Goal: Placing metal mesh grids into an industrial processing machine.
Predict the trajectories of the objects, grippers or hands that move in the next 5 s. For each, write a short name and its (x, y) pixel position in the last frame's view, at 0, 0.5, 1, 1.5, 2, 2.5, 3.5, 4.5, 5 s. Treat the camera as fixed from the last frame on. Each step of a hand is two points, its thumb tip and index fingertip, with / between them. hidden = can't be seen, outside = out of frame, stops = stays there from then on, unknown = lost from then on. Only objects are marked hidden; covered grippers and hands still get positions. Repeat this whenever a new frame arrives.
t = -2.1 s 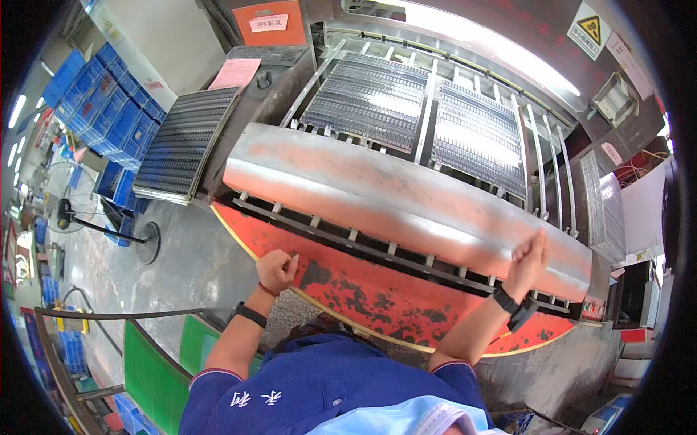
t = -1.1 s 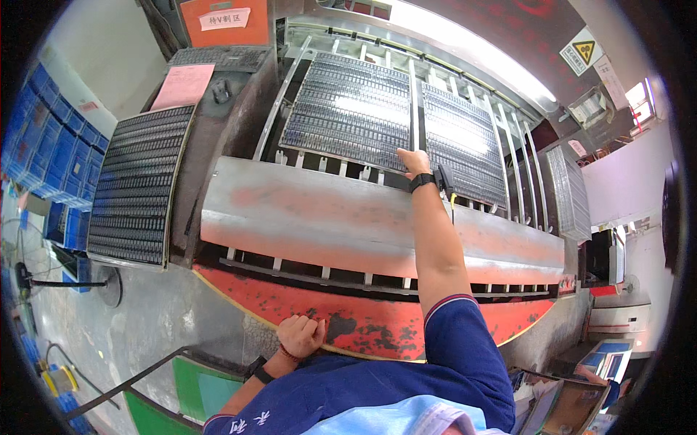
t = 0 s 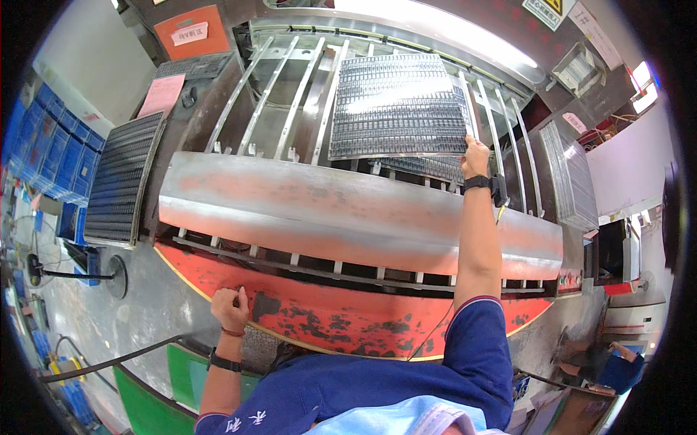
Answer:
dark metal mesh panel: (397, 107) (418, 124) (419, 122) (415, 121) (420, 112) (431, 188) (393, 305) (401, 233) (491, 252)
dark metal mesh panel: (419, 166) hidden hidden hidden hidden hidden (432, 218) hidden hidden
left hand: (241, 288)/(237, 299) (240, 290)/(238, 301) (240, 291)/(238, 301) (237, 291)/(235, 301) (238, 289)/(236, 300) (239, 287)/(236, 297) (316, 306)/(318, 307) (298, 314)/(293, 286) (369, 304)/(383, 290)
right hand: (468, 134)/(464, 137) (481, 163)/(481, 166) (462, 171)/(477, 173) (457, 166)/(470, 171) (476, 142)/(474, 146) (505, 232)/(495, 235) (401, 385)/(402, 380) (451, 337)/(457, 330) (493, 366)/(507, 344)

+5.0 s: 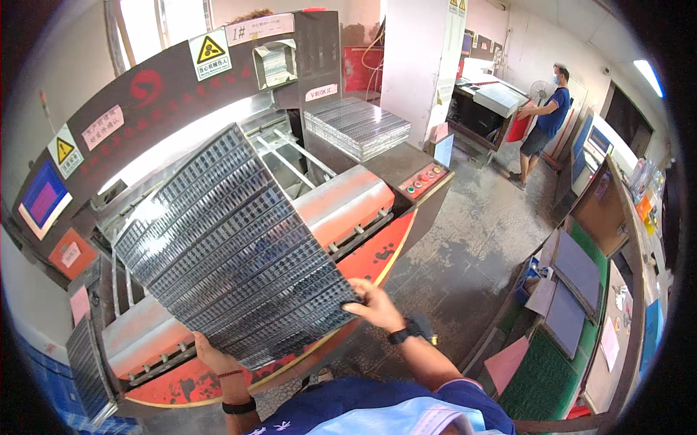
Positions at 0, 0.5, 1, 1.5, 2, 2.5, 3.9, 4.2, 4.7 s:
dark metal mesh panel: (234, 248) (390, 182) (421, 142) (381, 129) (367, 119) (354, 121) stops
left hand: (196, 333)/(204, 322) (330, 260)/(341, 253) (335, 284)/(345, 282) (329, 288)/(340, 285) (388, 283)/(394, 278) (408, 290)/(411, 284) outside outside outside
right hand: (347, 308)/(347, 282) (420, 287)/(420, 276) (453, 175)/(451, 171) (414, 147)/(414, 148) (384, 128)/(388, 137) (373, 136)/(378, 143) (208, 342)/(215, 328) (163, 359)/(170, 345) (147, 381)/(152, 375)

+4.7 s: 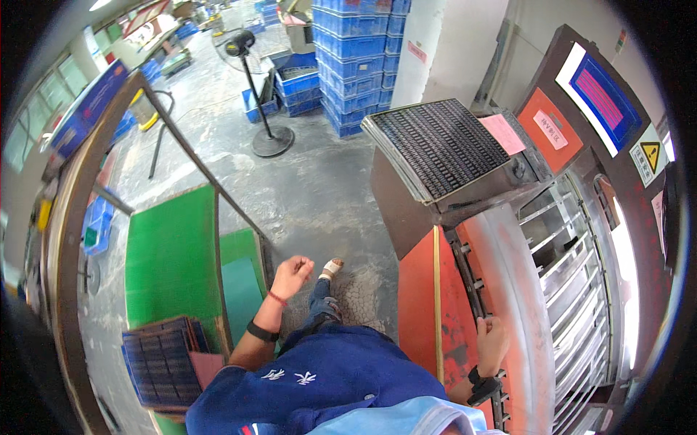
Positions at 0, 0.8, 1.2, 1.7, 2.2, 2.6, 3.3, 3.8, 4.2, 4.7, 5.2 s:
dark metal mesh panel: (438, 147) (438, 147) (437, 146) (442, 179) (441, 153) (439, 148) (438, 182) (473, 273) (527, 296) (566, 259) (553, 255)
left hand: (311, 263)/(311, 267) (374, 132)/(371, 119) (376, 135)/(372, 120) (366, 147)/(365, 137) (372, 127)/(365, 134) (371, 125)/(366, 134) (360, 157)/(354, 166) (379, 241)/(371, 248) (481, 258)/(464, 260) (545, 224)/(531, 224) (517, 238)/(513, 229)
right hand: (483, 318)/(487, 324) (439, 213)/(446, 218) (441, 211)/(444, 219) (442, 252)/(436, 256) (451, 220)/(447, 224) (450, 215)/(446, 219) (443, 259)/(435, 260) (471, 377)/(463, 375) (520, 394)/(507, 396) (573, 325)/(563, 330) (546, 315)/(545, 317)

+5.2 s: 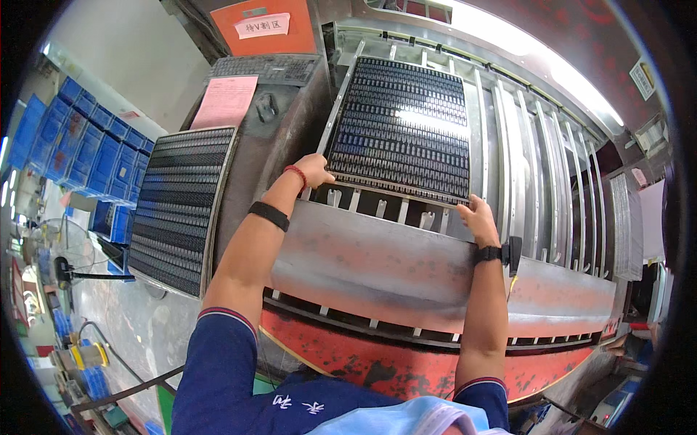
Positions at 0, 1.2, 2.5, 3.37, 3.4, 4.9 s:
left hand: (333, 179)/(321, 173) (338, 180)/(325, 184) (342, 185)/(326, 190) (342, 184)/(330, 189) stops
right hand: (460, 207)/(464, 204) (466, 205)/(477, 198) (470, 210)/(482, 203) (470, 209)/(482, 200) (471, 209)/(482, 200) (468, 210)/(478, 204)

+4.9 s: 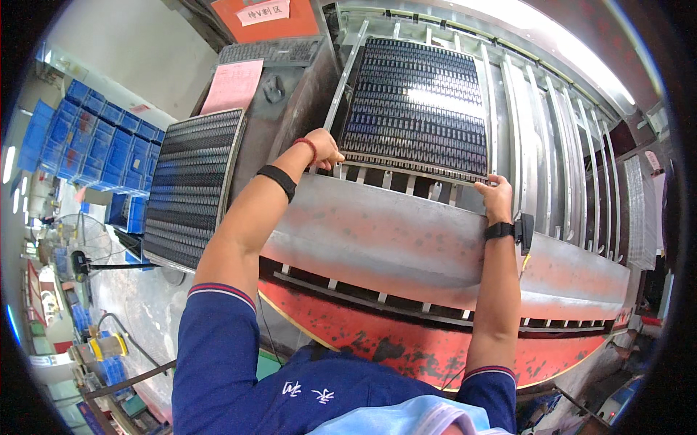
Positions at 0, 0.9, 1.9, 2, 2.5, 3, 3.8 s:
left hand: (343, 158)/(336, 161) (342, 161)/(336, 163) (343, 160)/(338, 161) (343, 159)/(338, 161) (346, 161)/(335, 165) (343, 160)/(339, 147) (370, 169)/(350, 150)
right hand: (477, 185)/(488, 179) (479, 185)/(490, 178) (480, 184)/(490, 179) (479, 184)/(490, 178) (480, 185)/(491, 180) (477, 187)/(489, 182) (474, 196)/(489, 193)

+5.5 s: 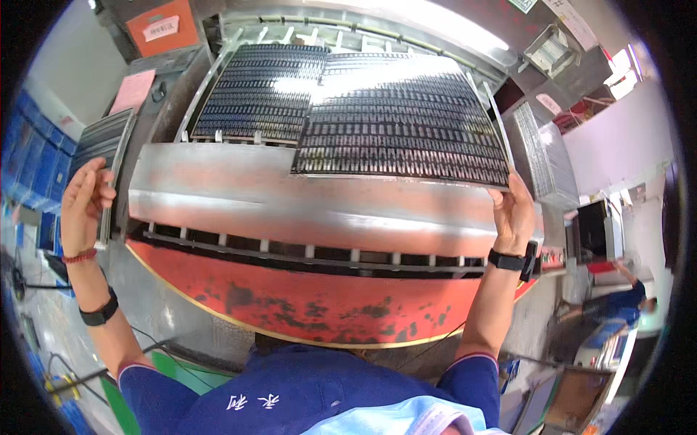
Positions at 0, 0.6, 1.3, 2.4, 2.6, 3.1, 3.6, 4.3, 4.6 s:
dark metal mesh panel: (397, 120) (416, 93) (403, 112) (407, 110) stops
left hand: (96, 177)/(108, 164) (223, 231)/(220, 212) (406, 171)/(394, 151) (427, 168)/(395, 150) stops
right hand: (515, 178)/(505, 162) (487, 138)/(482, 130) (464, 161)/(462, 158) (474, 159)/(473, 156) stops

